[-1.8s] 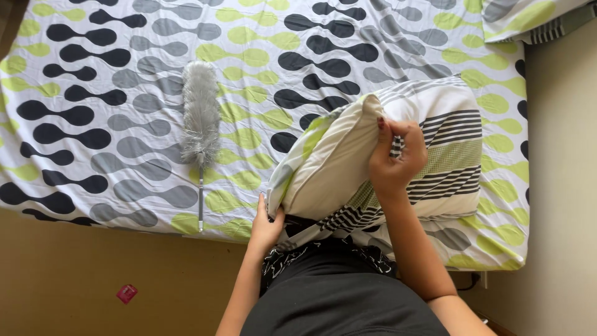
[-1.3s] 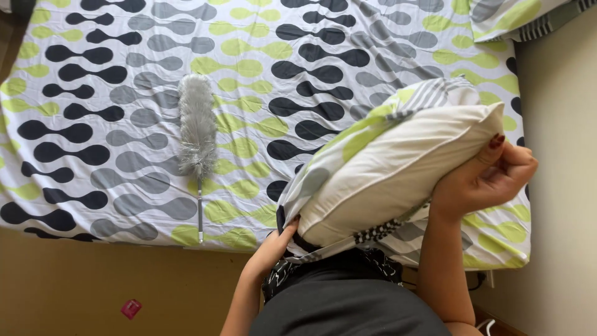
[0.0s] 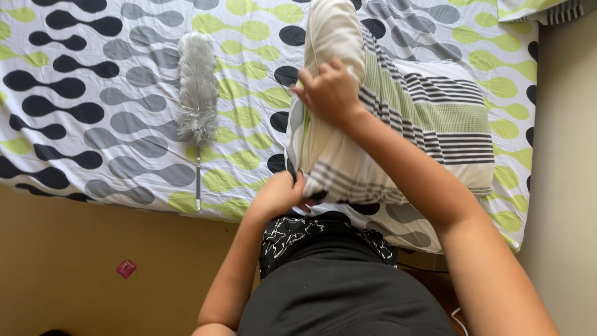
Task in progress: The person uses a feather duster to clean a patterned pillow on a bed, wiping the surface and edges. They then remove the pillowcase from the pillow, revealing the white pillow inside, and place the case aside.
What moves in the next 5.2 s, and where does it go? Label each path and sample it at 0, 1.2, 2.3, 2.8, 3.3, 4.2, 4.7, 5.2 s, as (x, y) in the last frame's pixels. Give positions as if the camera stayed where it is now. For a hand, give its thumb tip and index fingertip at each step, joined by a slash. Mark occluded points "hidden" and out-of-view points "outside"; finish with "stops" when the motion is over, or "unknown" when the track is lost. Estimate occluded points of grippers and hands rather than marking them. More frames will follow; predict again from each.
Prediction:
white pillow: (368, 126) (367, 134) (357, 137) (353, 147) (360, 153) (350, 147) (344, 123) (343, 132)
striped patterned pillowcase: (406, 135) (385, 130) (394, 130) (390, 136) (400, 140) (417, 149) (396, 125) (403, 136)
left hand: (304, 174)/(297, 196) (274, 197)/(271, 190) (244, 207)/(239, 191) (263, 102)/(231, 99) (279, 120)/(264, 128) (253, 125)/(243, 126) (262, 173)/(250, 181) (259, 167)/(260, 165)
right hand: (289, 90)/(308, 84) (314, 169)/(325, 163) (364, 180)/(371, 188) (359, 136)/(357, 149) (340, 93)/(343, 90) (424, 97)/(422, 97) (358, 179)/(380, 165) (392, 168)/(396, 177)

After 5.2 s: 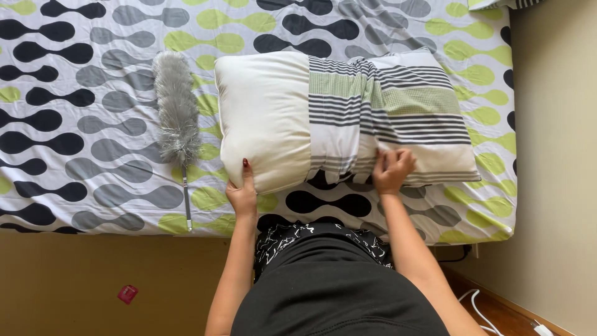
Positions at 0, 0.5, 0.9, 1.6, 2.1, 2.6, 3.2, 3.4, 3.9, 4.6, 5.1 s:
white pillow: (326, 119) (308, 136) (307, 148) (307, 154) (297, 153) (300, 162) (260, 173) (246, 148) (247, 104) (237, 109) (244, 135)
striped patterned pillowcase: (387, 117) (371, 131) (365, 140) (364, 143) (379, 145) (391, 146) (403, 138) (385, 130) (320, 100) (347, 112) (342, 141)
left hand: (247, 163)/(249, 161) (203, 175)/(204, 176) (208, 172)/(190, 167) (287, 95)/(280, 95) (295, 100)/(290, 112) (278, 139)/(275, 152) (199, 142)/(190, 174) (187, 111)/(177, 144) (210, 140)/(170, 144) (167, 161)/(185, 167) (201, 182)/(207, 191)
right hand: (380, 150)/(385, 159) (450, 142)/(453, 150) (419, 140)/(421, 141) (327, 96)/(332, 91) (384, 82)/(387, 88) (425, 72)/(444, 65) (576, 65)/(565, 73) (557, 69)/(546, 84) (401, 148)/(397, 155) (547, 173)/(530, 171) (413, 140)/(441, 135)

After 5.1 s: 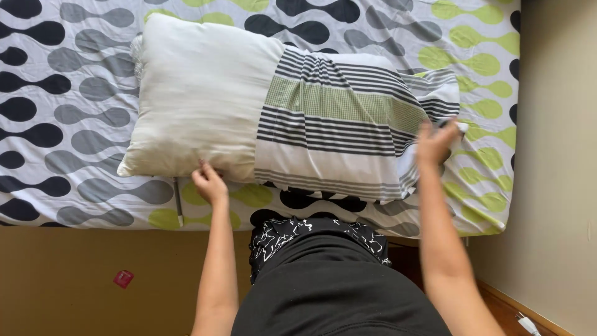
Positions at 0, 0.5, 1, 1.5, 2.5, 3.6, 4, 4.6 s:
white pillow: (247, 112) (257, 108) (259, 106) (269, 106) (264, 107) (281, 116) (276, 117) (214, 81)
striped patterned pillowcase: (350, 121) (364, 121) (387, 119) (394, 120) (390, 117) (384, 137) (441, 135) (434, 139)
left hand: (203, 160)/(209, 170) (266, 121)/(250, 133) (230, 106)/(233, 120) (285, 179)/(275, 169) (255, 173)/(247, 174) (295, 87)/(288, 90) (227, 74)/(231, 77) (291, 112)/(273, 77)
right hand: (425, 121)/(454, 116) (310, 138)/(314, 119) (381, 142)/(381, 127) (340, 195)/(363, 163) (447, 155)/(438, 141) (422, 92)/(419, 93) (544, 110)/(531, 113) (387, 161)/(413, 147)

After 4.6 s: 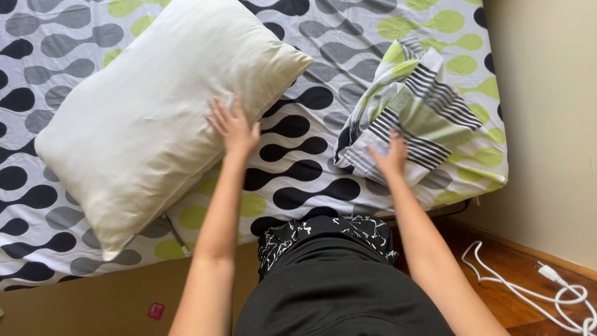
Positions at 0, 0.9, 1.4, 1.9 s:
white pillow: (163, 117) (152, 132) stops
striped patterned pillowcase: (410, 117) (370, 138) (368, 150) (361, 143)
left hand: (259, 124)/(232, 93) (324, 226)/(341, 218) (321, 231)/(327, 205) (274, 198)/(271, 193)
right hand: (370, 148)/(392, 129) (347, 184)/(334, 183) (404, 143)/(408, 138) (438, 146)/(433, 141)

